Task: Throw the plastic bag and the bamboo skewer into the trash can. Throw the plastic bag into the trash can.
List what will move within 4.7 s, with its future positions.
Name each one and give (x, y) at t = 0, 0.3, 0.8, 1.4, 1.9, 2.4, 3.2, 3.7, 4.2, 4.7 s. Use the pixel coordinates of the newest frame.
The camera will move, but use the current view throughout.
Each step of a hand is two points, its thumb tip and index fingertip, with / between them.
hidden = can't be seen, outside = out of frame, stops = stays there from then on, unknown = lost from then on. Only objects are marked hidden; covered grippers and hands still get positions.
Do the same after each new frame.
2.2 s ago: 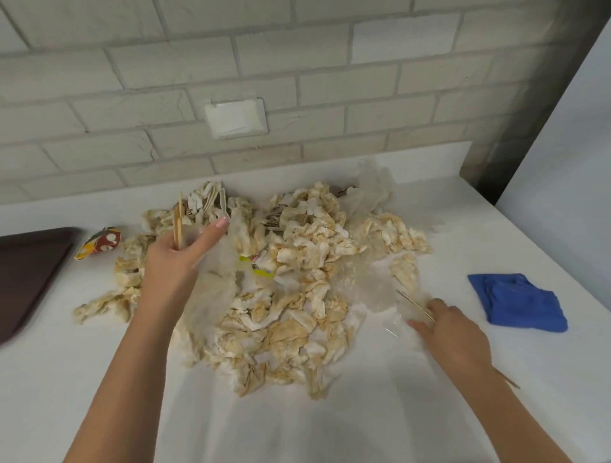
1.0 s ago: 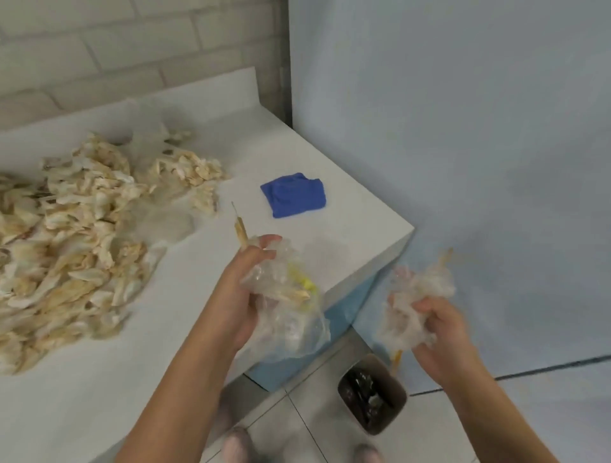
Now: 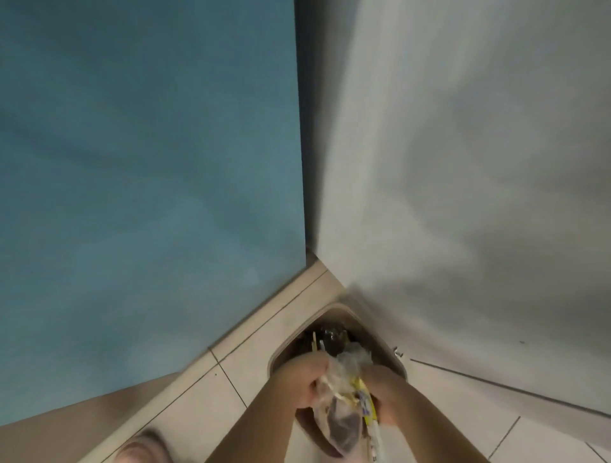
clear plastic bag with yellow strip: (341, 401) (338, 374) (331, 372) hidden hidden hidden hidden hidden hidden hidden
small crumpled plastic bag: (359, 361) (358, 366) (356, 374) hidden hidden hidden hidden hidden hidden hidden
right hand: (343, 371)/(337, 384) (349, 351)/(342, 354) (373, 349)/(373, 356) (223, 324)/(171, 398) unknown

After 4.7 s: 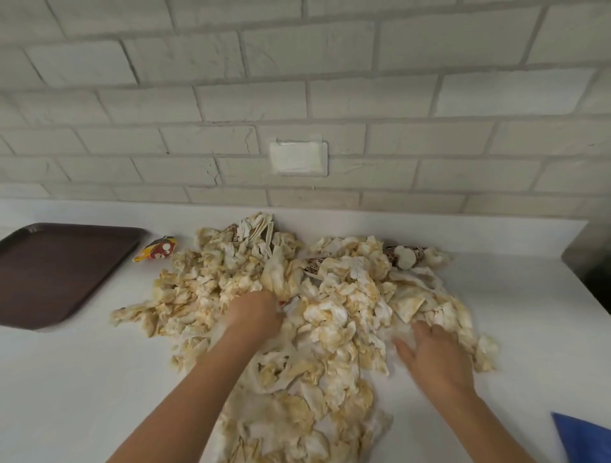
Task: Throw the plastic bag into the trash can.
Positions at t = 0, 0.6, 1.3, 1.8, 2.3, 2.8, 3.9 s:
large clear plastic bags: (253, 396) (244, 400) (195, 390) (245, 407) (295, 395) (280, 415) (224, 400)
small clear plastic bag: (406, 329) (410, 336) (333, 327) (380, 286) (410, 293) (406, 355) (434, 360)
left hand: (280, 306)/(270, 304) (263, 303)/(264, 292) (204, 301)/(195, 295) (290, 345)/(295, 334) (352, 320)/(342, 290) (337, 368)/(327, 337) (210, 299)/(229, 301)
right hand: (396, 334)/(414, 327) (395, 345)/(390, 314) (307, 323)/(303, 308) (390, 290)/(397, 287) (425, 281)/(419, 293) (373, 330)/(383, 289) (430, 353)/(423, 334)

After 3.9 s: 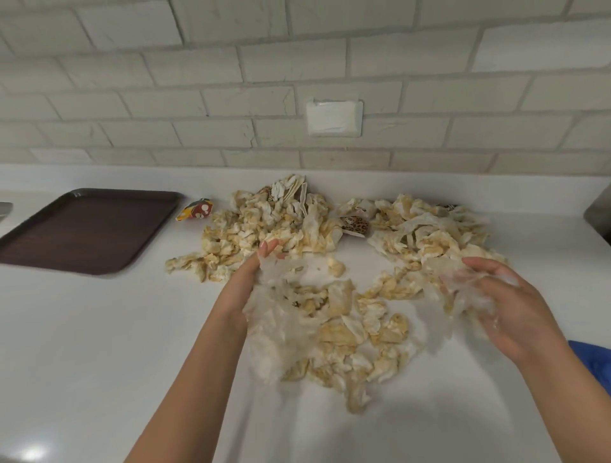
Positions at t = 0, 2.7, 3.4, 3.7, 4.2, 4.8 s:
large clear plastic bags: (275, 329) (253, 367) (198, 340) (213, 323) (209, 319) outside
small clear plastic bag: (463, 294) (472, 245) (360, 271) (326, 277) (385, 295) outside
left hand: (265, 239)/(278, 244) (235, 314)/(236, 292) (229, 256)/(209, 228) (238, 263)/(234, 248) (244, 245)/(240, 228) outside
right hand: (465, 280)/(460, 262) (472, 231)/(459, 219) (341, 274)/(356, 266) (303, 278)/(328, 261) (369, 288)/(363, 267) outside

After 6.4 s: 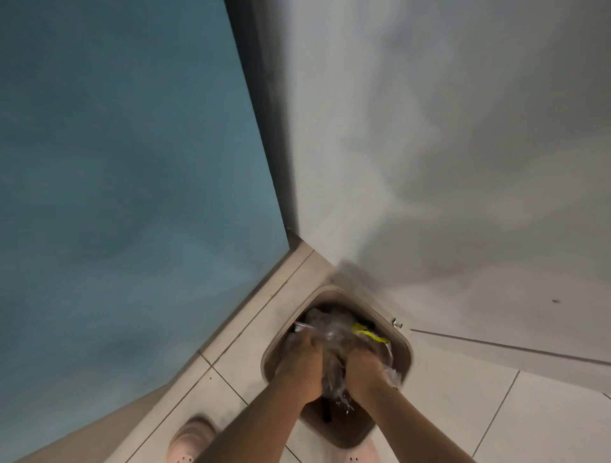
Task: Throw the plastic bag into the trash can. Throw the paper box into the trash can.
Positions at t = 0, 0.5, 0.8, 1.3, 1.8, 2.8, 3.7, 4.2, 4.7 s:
large clear plastic bags: (332, 358) (319, 399) stops
leopard-print paper box: hidden hidden hidden hidden hidden hidden hidden outside (325, 353)
left hand: (314, 375)/(318, 333) (295, 391)/(303, 333) unknown
right hand: (352, 355)/(351, 348) (339, 356)/(301, 355) unknown

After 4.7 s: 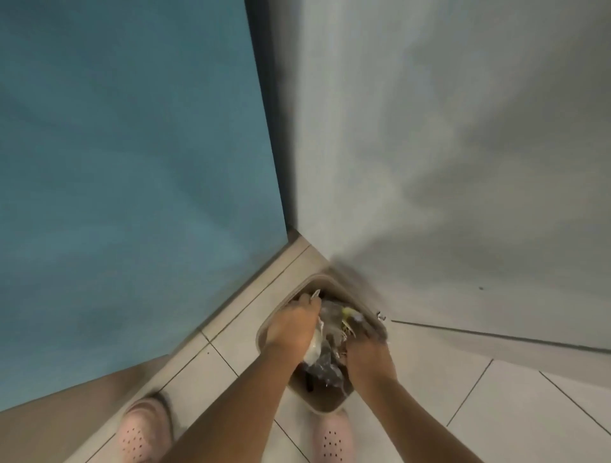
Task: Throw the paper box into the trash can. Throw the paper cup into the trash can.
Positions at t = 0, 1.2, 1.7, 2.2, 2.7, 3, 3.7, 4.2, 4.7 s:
white paper cup: hidden hidden hidden hidden hidden hidden hidden outside (315, 340)
flattened leopard-print paper cup: hidden hidden hidden hidden hidden hidden hidden (423, 383) (349, 336)

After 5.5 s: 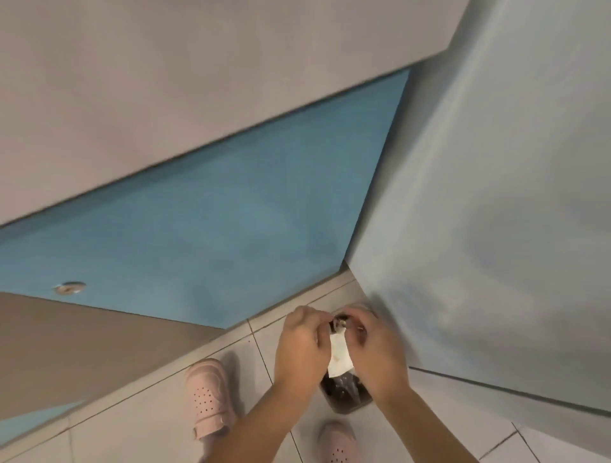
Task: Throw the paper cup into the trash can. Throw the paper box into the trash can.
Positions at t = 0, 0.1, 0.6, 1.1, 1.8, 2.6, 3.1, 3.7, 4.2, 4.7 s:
red and yellow paper box: outside outside outside outside outside hidden hidden (316, 332) (333, 324) hidden
folded leopard-print paper box: outside outside outside outside outside hidden hidden (377, 328) (356, 326) hidden
left hand: (319, 325)/(333, 319) (302, 315)/(319, 304) unknown
right hand: (349, 321)/(341, 308) (330, 296)/(322, 288) unknown

